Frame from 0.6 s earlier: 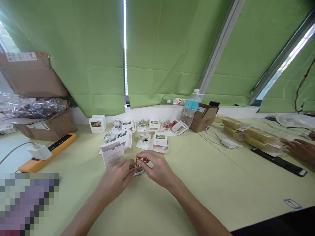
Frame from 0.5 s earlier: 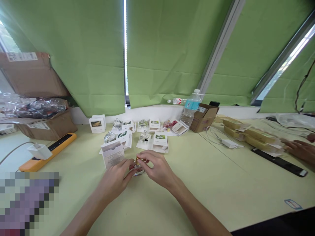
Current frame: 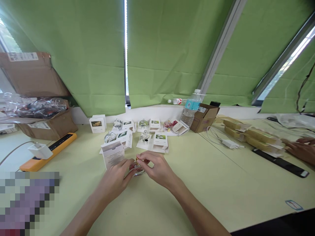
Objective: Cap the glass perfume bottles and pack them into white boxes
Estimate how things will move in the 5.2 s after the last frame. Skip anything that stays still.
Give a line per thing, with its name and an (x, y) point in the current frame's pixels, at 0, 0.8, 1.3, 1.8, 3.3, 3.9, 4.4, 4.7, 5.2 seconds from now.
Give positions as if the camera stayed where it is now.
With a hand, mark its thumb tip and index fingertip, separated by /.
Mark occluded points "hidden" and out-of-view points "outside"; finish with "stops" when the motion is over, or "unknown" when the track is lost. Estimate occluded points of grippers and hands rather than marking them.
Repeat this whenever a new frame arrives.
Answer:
pinkish glass perfume bottle: (138, 169) (138, 170) (138, 169) (137, 169) (140, 164) (135, 159) (136, 157) (134, 161) (136, 161)
gold bottle cap: (138, 160) (138, 161) (138, 161) (139, 160) (143, 156) (151, 157) (151, 158) (146, 160) (144, 157)
white box with red flower picture: (114, 156) (114, 156) (114, 156) (114, 156) (120, 155) (125, 159) (128, 155) (128, 160) (134, 160)
left hand: (134, 169)/(137, 166) (135, 169)/(136, 167) (135, 169)/(137, 167) (136, 171)/(136, 167) (121, 158)/(123, 157) (128, 166)/(136, 162) (128, 167)/(135, 163) (130, 166)/(130, 157) (134, 169)/(124, 148)
right hand: (140, 161)/(137, 164) (140, 161)/(138, 167) (140, 162)/(136, 160) (138, 168)/(138, 163) (141, 164)/(146, 164) (142, 165)/(142, 153) (144, 162)/(142, 152) (142, 165)/(138, 154) (142, 167)/(138, 156)

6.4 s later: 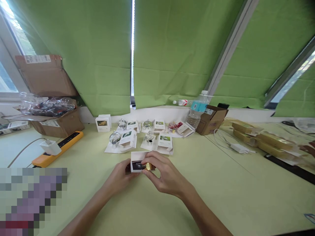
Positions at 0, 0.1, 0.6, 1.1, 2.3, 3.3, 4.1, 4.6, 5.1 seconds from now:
pinkish glass perfume bottle: (139, 166) (139, 166) (138, 166) (138, 166) (136, 167) (138, 159) hidden hidden hidden
gold bottle cap: (149, 167) (148, 166) (146, 167) (144, 167) hidden (140, 158) hidden hidden hidden
left hand: (140, 170)/(141, 168) (140, 171)/(141, 167) (140, 170)/(143, 167) (140, 172)/(142, 168) (140, 172)/(143, 167) (134, 166)/(135, 160) (132, 158)/(131, 158) (132, 157)/(130, 156) (132, 156)/(132, 154)
right hand: (146, 172)/(142, 166) (146, 172)/(141, 163) (145, 173)/(143, 167) (143, 174)/(143, 169) (142, 176)/(139, 171) (147, 165)/(142, 162) (150, 157)/(150, 152) (150, 157)/(151, 156) (149, 157)/(152, 154)

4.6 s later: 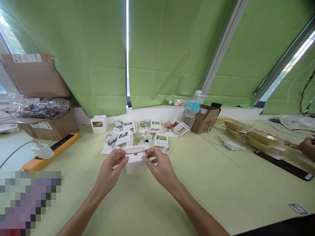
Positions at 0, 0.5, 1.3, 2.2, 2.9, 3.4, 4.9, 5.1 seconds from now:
left hand: (128, 158)/(126, 157) (128, 157)/(128, 155) (129, 156)/(130, 154) (129, 156)/(131, 156) (129, 157)/(130, 152) (130, 160)/(132, 153) (128, 156)/(131, 153) (127, 155)/(130, 150)
right hand: (146, 157)/(147, 156) (145, 157)/(148, 154) (144, 156)/(143, 157) (143, 155)/(143, 159) (144, 156)/(142, 151) stops

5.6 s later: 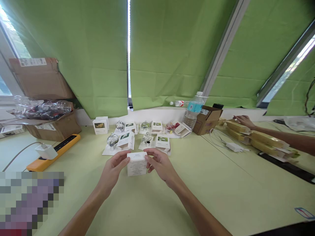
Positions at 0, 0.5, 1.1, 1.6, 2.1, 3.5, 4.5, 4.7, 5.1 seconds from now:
white box with red flower picture: (137, 165) (137, 165) (137, 164) (137, 164) (136, 164) (137, 162) (132, 166) (125, 167) (119, 168)
left hand: (130, 157)/(132, 152) (130, 157)/(132, 153) (131, 157)/(132, 152) (128, 155)/(133, 152) (132, 159)/(135, 157) (136, 168)/(135, 155) (129, 170)/(132, 163) (122, 171)/(124, 166) (120, 166)/(118, 149)
right hand: (146, 156)/(144, 152) (146, 156)/(144, 153) (146, 156)/(149, 154) (146, 155)/(148, 163) (144, 158)/(142, 158) (143, 166)/(140, 153) (141, 170)/(138, 168) stops

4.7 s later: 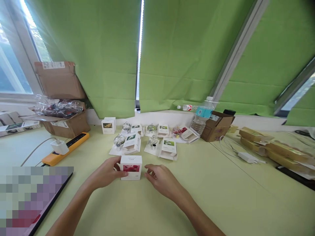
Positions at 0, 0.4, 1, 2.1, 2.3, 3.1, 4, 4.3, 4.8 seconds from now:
white box with red flower picture: (131, 168) (125, 168) (122, 167) (98, 151) (99, 146) (106, 132) (109, 129) stops
left hand: (128, 172)/(129, 167) (127, 166)/(125, 150) (124, 167)/(126, 154) (97, 153)/(99, 141) (98, 148)/(100, 136) (102, 135)/(106, 126) (108, 134)/(108, 123) (114, 134)/(109, 123) (150, 163)/(152, 160)
right hand: (147, 174)/(144, 171) (146, 173)/(145, 172) (146, 174)/(145, 171) (146, 174)/(145, 177) (146, 174)/(144, 174) (146, 175)/(148, 181) (148, 173)/(150, 179) (150, 174)/(153, 180) (156, 162)/(157, 170)

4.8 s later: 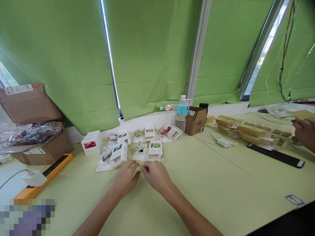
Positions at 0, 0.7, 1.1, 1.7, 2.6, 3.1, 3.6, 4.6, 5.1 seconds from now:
clear glass perfume bottle: (140, 147) (140, 151) (139, 155) (132, 170) (124, 178) (120, 181) (109, 178) (105, 178) (105, 177)
silver bottle cap with dark opening: (141, 151) (142, 154) (142, 161) (135, 178) (128, 190) (128, 189) (128, 188) (114, 193) (107, 198)
white box with green flower picture: (156, 149) (156, 149) (157, 154) (152, 172) (147, 180) (145, 174) stops
flat white cardboard insert: (140, 156) (141, 158) (141, 166) (135, 184) (126, 196) stops
left hand: (137, 171)/(139, 167) (148, 172)/(143, 163) (148, 183)/(144, 173) (139, 205)/(139, 191) (124, 182)/(120, 177) (119, 183)/(117, 182) (110, 180)/(106, 180) (99, 174)/(96, 175) (99, 174)/(97, 180)
right hand: (142, 169)/(145, 176) (152, 155)/(154, 164) (151, 154)/(153, 163) (152, 155)/(154, 164) (142, 167)/(142, 173) (133, 184)/(132, 185) (130, 193)/(127, 187) (115, 198)/(113, 195) (107, 203)/(106, 199)

